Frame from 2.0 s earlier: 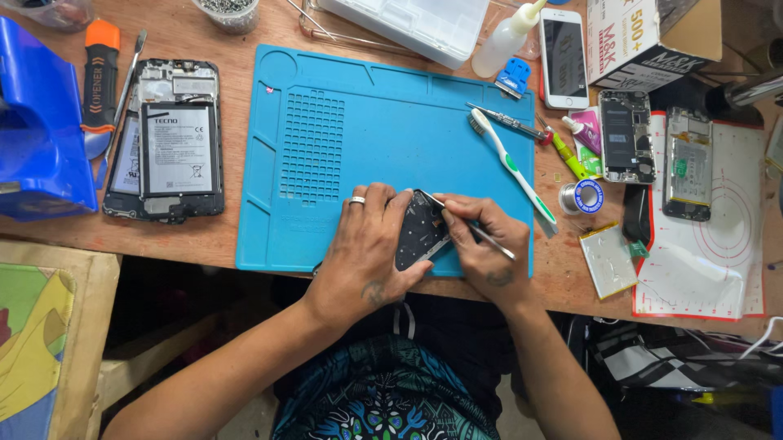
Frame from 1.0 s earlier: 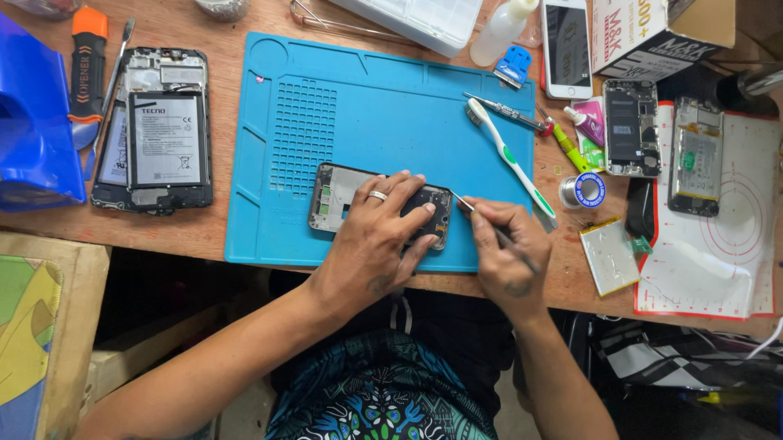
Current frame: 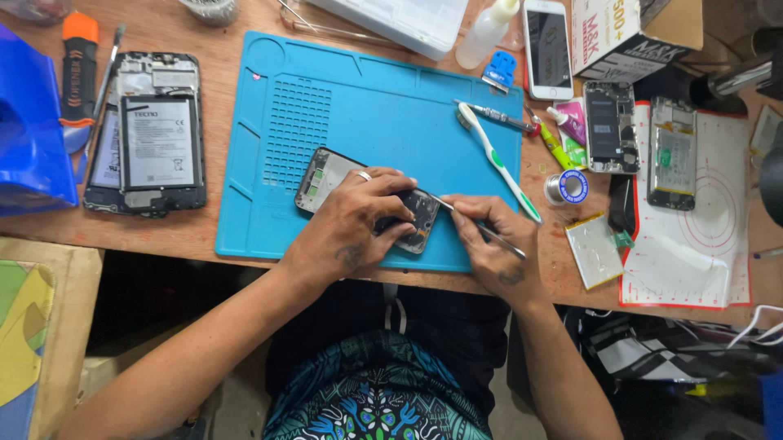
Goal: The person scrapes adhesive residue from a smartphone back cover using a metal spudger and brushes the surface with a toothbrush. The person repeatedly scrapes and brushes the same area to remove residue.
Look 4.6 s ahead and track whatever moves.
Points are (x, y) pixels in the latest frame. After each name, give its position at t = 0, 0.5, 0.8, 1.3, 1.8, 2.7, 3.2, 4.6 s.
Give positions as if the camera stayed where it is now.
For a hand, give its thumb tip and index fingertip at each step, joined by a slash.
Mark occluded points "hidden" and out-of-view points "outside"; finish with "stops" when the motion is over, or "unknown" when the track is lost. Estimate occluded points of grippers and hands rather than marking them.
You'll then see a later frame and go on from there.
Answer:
metal tweezers (scraping tool): (478, 226) (476, 260) (473, 260) (469, 255) (472, 250) (455, 279) (461, 277) (455, 264)
left hand: (409, 232)/(408, 219) (410, 230)/(369, 168) (411, 231)/(369, 170) (412, 231)/(376, 173) (409, 230)/(373, 171) (411, 234)/(384, 195) stops
right hand: (455, 215)/(455, 207) (458, 241)/(462, 237) (456, 239)/(460, 237) (450, 235)/(456, 233) (452, 234)/(456, 230) (439, 252)/(449, 256) (444, 256)/(453, 260) (441, 245)/(447, 247)

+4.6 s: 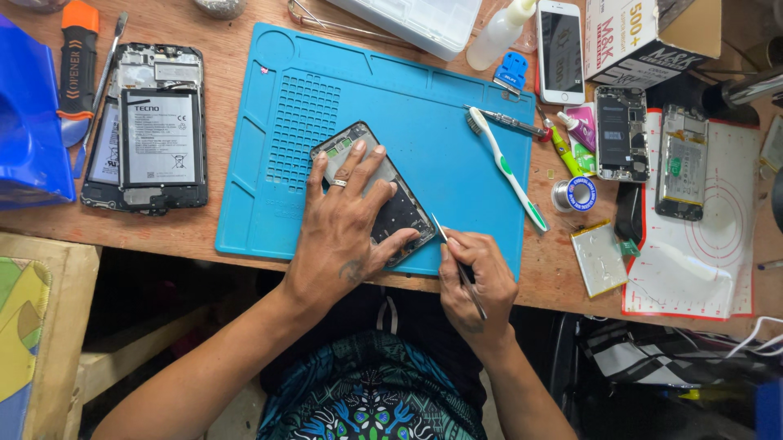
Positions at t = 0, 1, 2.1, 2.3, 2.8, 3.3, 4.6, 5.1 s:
black and silver smartphone frame: (373, 196) (372, 196) (372, 196) (373, 195) (372, 194) (374, 197) (362, 177) (285, 157)
metal tweezers (scraping tool): (459, 266) (469, 280) (458, 277) (459, 281) (456, 277) (456, 265) (454, 210) (454, 210)
green and white toothbrush: (507, 169) (507, 169) (507, 169) (507, 169) (507, 169) (507, 169) (506, 157) (433, 233)
left hand: (416, 235)/(390, 193) (414, 237)/(389, 195) (415, 236)/(389, 194) (416, 237)/(389, 193) (414, 235)/(388, 195) (412, 243)/(390, 200) (354, 167)/(340, 141) (269, 156)/(252, 120)
right hand: (446, 246)/(452, 249) (451, 251)/(460, 257) (445, 251)/(452, 256) (447, 254)/(453, 261) (445, 249)/(450, 254) (438, 248)/(448, 233) (510, 169)/(514, 147) (455, 255)/(426, 235)

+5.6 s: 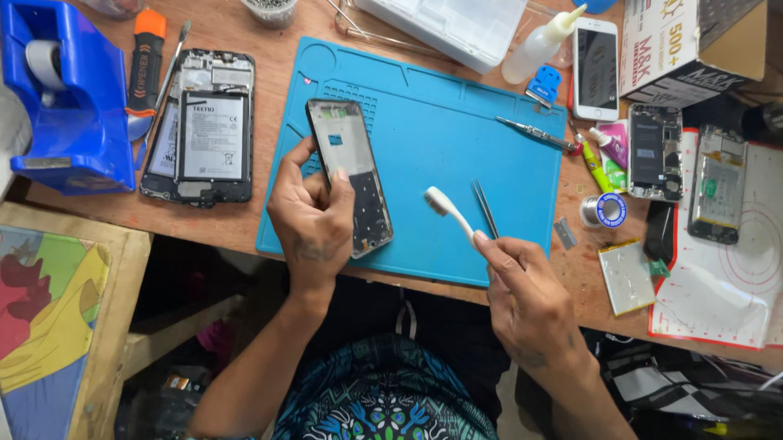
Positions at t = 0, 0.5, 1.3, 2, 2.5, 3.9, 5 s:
black and silver smartphone frame: (351, 178) (349, 187) (379, 192) (389, 187) (396, 183) (400, 181) (390, 184)
metal tweezers (scraping tool): (488, 218) (488, 218) (488, 218) (501, 275) (470, 293) (463, 292) (473, 297)
green and white toothbrush: (482, 244) (414, 241) (553, 208) (573, 199) stops
left hand: (342, 173)/(323, 139) (349, 182)/(323, 140) (383, 184)/(356, 145) (391, 192)/(363, 141) (404, 189)/(380, 141) (406, 186)/(391, 137) (394, 189)/(373, 145)
right hand: (495, 280)/(483, 242) (421, 271)/(404, 233) (534, 227)/(544, 202) (514, 308)/(492, 272) (448, 285)/(446, 275) (439, 281)/(439, 269) (439, 265)/(446, 267)

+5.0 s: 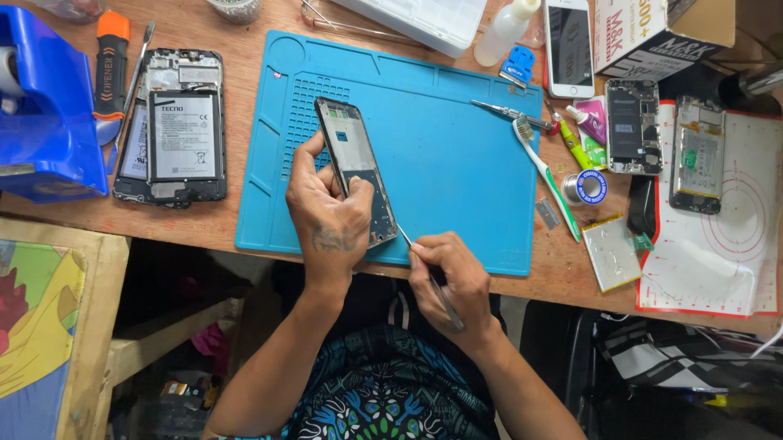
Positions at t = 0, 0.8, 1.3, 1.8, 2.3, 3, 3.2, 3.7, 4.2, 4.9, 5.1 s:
metal tweezers (scraping tool): (431, 277) (431, 273) (427, 268) (424, 274) (419, 243) (418, 250) (416, 219) (415, 259) (413, 260) (414, 254) (413, 245)
left hand: (360, 178)/(337, 135) (359, 178)/(338, 138) (359, 177)/(338, 137) (351, 182)/(326, 146) (361, 179)/(301, 102) (358, 180)/(299, 109) (358, 177)/(297, 106) (353, 179)/(307, 110) (367, 185)/(367, 143) stops
right hand: (412, 252)/(418, 253) (415, 250)/(419, 252) (412, 241)/(416, 243) (410, 248)/(415, 249) (407, 225)/(412, 221) (400, 223)/(404, 219) (401, 199)/(403, 192) (399, 234)/(407, 233) (397, 233)/(404, 232) (397, 224)/(402, 220) (396, 220)/(401, 216)

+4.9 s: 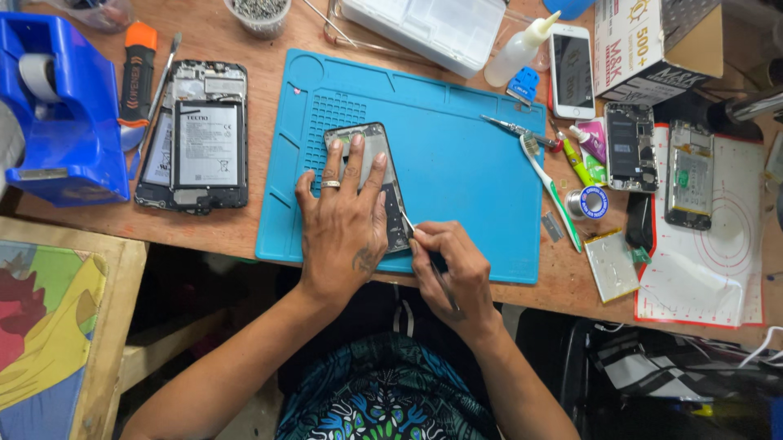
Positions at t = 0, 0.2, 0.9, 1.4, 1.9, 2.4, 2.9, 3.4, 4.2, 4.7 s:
black and silver smartphone frame: (368, 189) (368, 189) (370, 194) (375, 196) (378, 208) stops
metal tweezers (scraping tool): (431, 263) (429, 254) (438, 250) (444, 281) (459, 294) (457, 293) (459, 290) (460, 291) (463, 286) (450, 272)
left hand: (381, 199)/(380, 158) (381, 199)/(381, 158) (386, 214)/(377, 175) (393, 209)/(375, 152) (410, 211)/(390, 155) (413, 210)/(390, 157) (414, 210)/(391, 158) (414, 212)/(391, 158) (404, 204)/(389, 157) (396, 201)/(389, 156)
right hand: (413, 234)/(418, 230) (412, 230)/(417, 226) (422, 232)/(425, 224) (430, 258)/(435, 251) (442, 271)/(450, 269) (442, 266)/(450, 267) (445, 265)/(451, 266) (445, 263)/(452, 264) (446, 256)/(450, 254) (435, 245)/(439, 241)

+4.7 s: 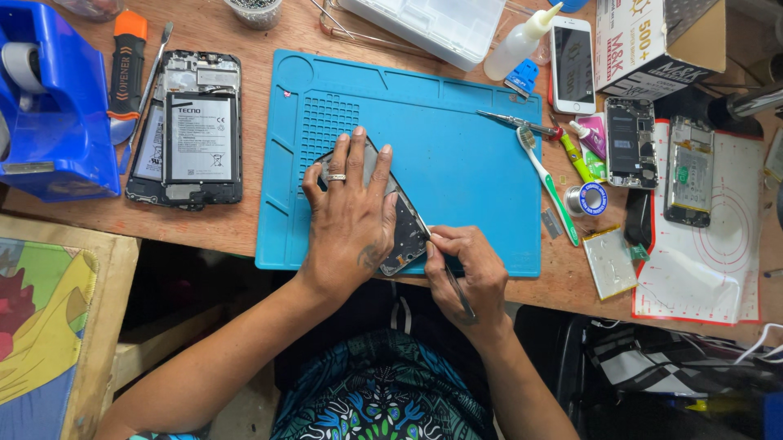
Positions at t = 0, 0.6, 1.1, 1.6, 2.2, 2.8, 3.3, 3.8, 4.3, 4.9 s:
metal tweezers (scraping tool): (447, 269) (434, 248) (432, 254) (431, 248) (430, 236) (439, 252) (417, 164) (410, 167) (410, 164) (422, 157)
left hand: (392, 196)/(385, 150) (390, 196)/(381, 147) (391, 196)/(370, 143) (390, 197)/(367, 142) (380, 197)/(336, 127) (352, 156)/(335, 132) (357, 154)/(332, 135) (360, 158)/(332, 132) (362, 158)/(334, 135) (361, 158)/(332, 140)
right hand: (431, 241)/(436, 238) (419, 227)/(422, 223) (419, 227)/(422, 223) (417, 224)/(421, 220) (406, 216)/(413, 203) (406, 234)/(413, 212) (390, 155)/(386, 147) (380, 165)/(378, 159) (379, 156)/(378, 154) (398, 152)/(392, 148)

